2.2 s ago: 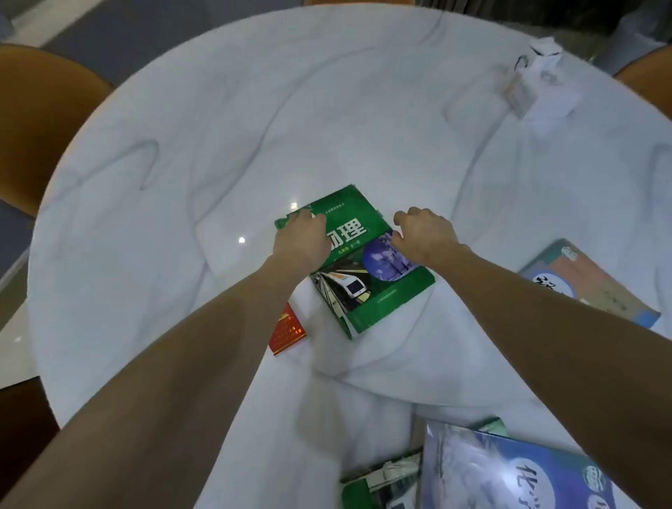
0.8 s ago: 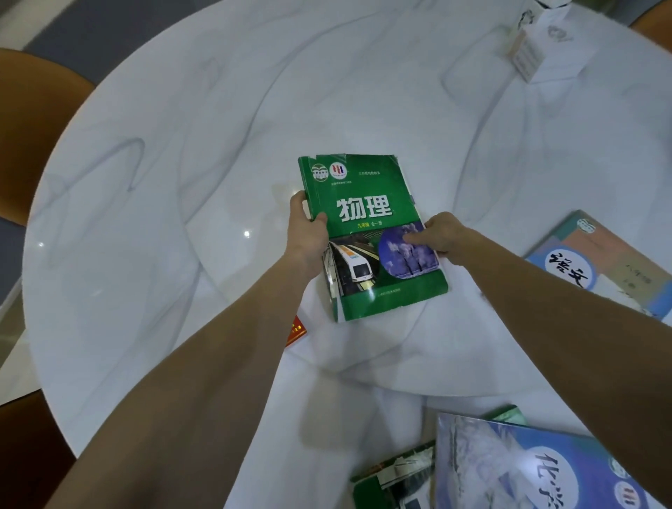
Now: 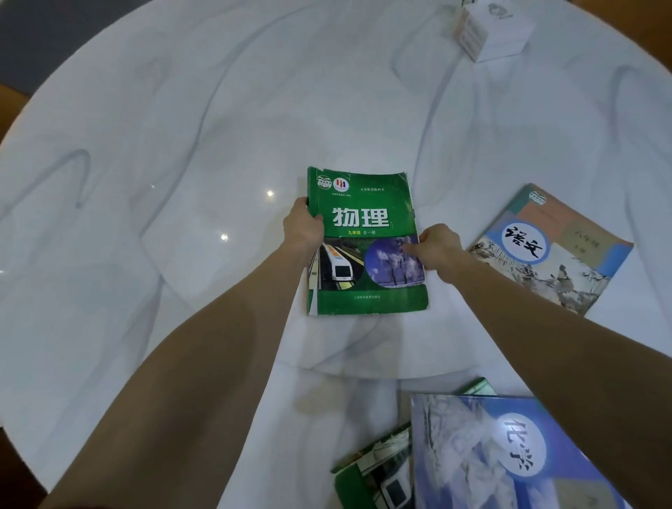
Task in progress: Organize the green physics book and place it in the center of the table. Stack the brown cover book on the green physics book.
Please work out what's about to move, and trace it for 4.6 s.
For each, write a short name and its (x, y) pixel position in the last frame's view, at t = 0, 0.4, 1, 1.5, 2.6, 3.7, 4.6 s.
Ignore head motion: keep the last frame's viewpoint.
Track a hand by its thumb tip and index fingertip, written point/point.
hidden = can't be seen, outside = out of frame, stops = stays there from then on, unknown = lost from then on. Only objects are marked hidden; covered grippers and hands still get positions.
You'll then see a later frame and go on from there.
brown cover Chinese textbook: (548, 253) (548, 253) (548, 253) (548, 253) (556, 273) (384, 237) (367, 250)
left hand: (316, 218)/(313, 205) (319, 231)/(312, 229) (329, 232)/(326, 233) (389, 255)/(390, 242) (496, 255)/(484, 250) (325, 252)/(322, 240) (319, 273)/(308, 280)
right hand: (401, 248)/(413, 251) (405, 255)/(419, 259) (422, 256)/(426, 255) (479, 279)/(484, 269) (593, 316)/(595, 306) (438, 248)/(434, 237) (420, 261)/(417, 264)

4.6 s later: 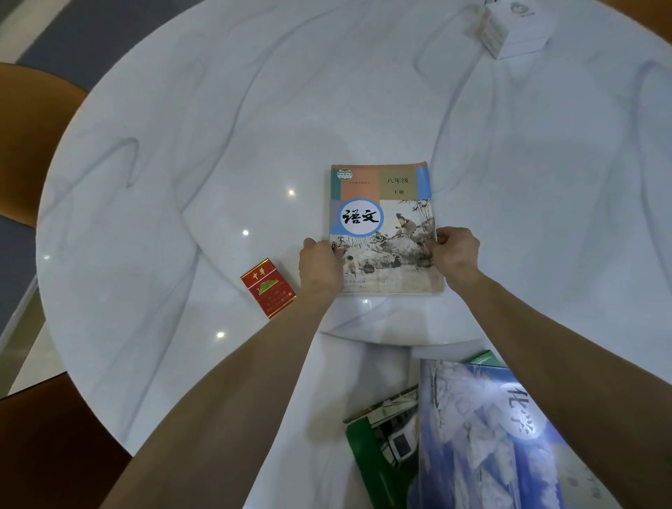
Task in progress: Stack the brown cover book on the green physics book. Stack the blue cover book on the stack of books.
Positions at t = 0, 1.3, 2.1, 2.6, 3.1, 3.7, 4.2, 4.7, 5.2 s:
blue chemistry book: (504, 441) (504, 441) (486, 434) (492, 430) (508, 364) (434, 243) (392, 223) (385, 227) (387, 230)
left hand: (339, 248)/(328, 255) (464, 316)/(460, 308) (503, 390)/(506, 363) (497, 380)/(502, 371) (473, 316)/(486, 313) (383, 223)/(383, 218) (348, 215)/(344, 212) (336, 223)/(329, 227) (338, 227)/(328, 231)
right hand: (432, 240)/(430, 244) (518, 363)/(520, 365) outside outside (585, 421)/(586, 417) (504, 243)/(500, 233) (440, 204)/(441, 198) (443, 214)/(439, 214) (443, 216)/(438, 216)

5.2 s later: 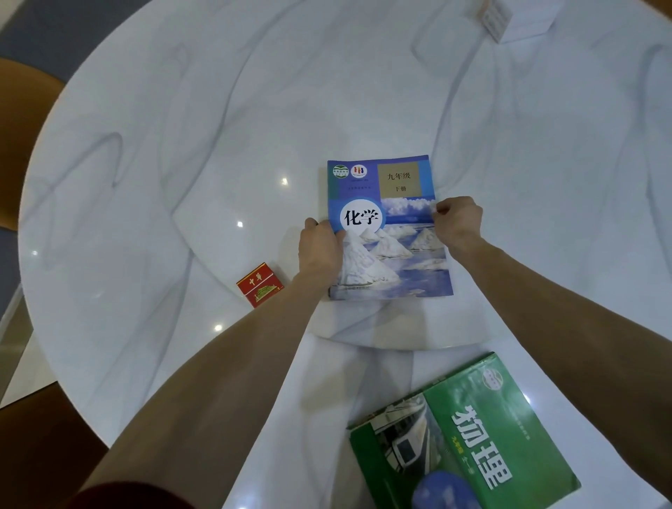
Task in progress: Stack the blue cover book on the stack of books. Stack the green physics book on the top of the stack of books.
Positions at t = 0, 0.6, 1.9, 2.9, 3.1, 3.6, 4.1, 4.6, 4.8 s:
blue chemistry book: (386, 228) (385, 225) (374, 219) (374, 219) (374, 219) (374, 219) (374, 219) hidden hidden
green physics book: (462, 451) (462, 451) (462, 451) (467, 462) (467, 449) (449, 329) (403, 216) (388, 216) (389, 221)
left hand: (337, 228)/(327, 231) (336, 227)/(324, 229) (445, 383)/(446, 371) (450, 404)/(469, 372) (444, 390)/(465, 365) (401, 288)/(406, 261) (347, 199)/(342, 182) (340, 203)/(334, 193) (340, 209)/(338, 201)
right hand: (445, 214)/(440, 213) (443, 214)/(440, 219) (529, 481)/(532, 479) outside (514, 501)/(526, 500) (517, 351)/(527, 336) (460, 206)/(461, 197) (435, 205)/(433, 200) (437, 209)/(433, 205)

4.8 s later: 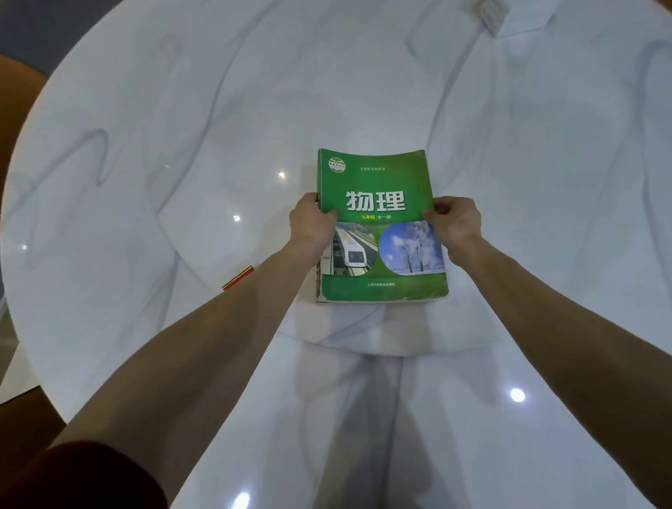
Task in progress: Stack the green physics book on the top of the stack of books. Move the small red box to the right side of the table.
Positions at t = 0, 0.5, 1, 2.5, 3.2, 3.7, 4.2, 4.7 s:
small red box: (239, 278) (239, 278) (239, 278) (257, 295) (298, 271) (436, 285) (616, 324) outside
left hand: (329, 212)/(327, 203) (327, 214)/(320, 215) (321, 220)/(313, 211) (266, 323)/(251, 286) (302, 304)/(295, 253) (445, 324)/(445, 272) (619, 358)/(617, 308) outside
right hand: (428, 211)/(424, 207) (425, 211)/(427, 209) (430, 209)/(435, 203) (264, 297)/(270, 285) (311, 276)/(312, 259) (457, 292)/(460, 279) (636, 333)/(630, 315) outside

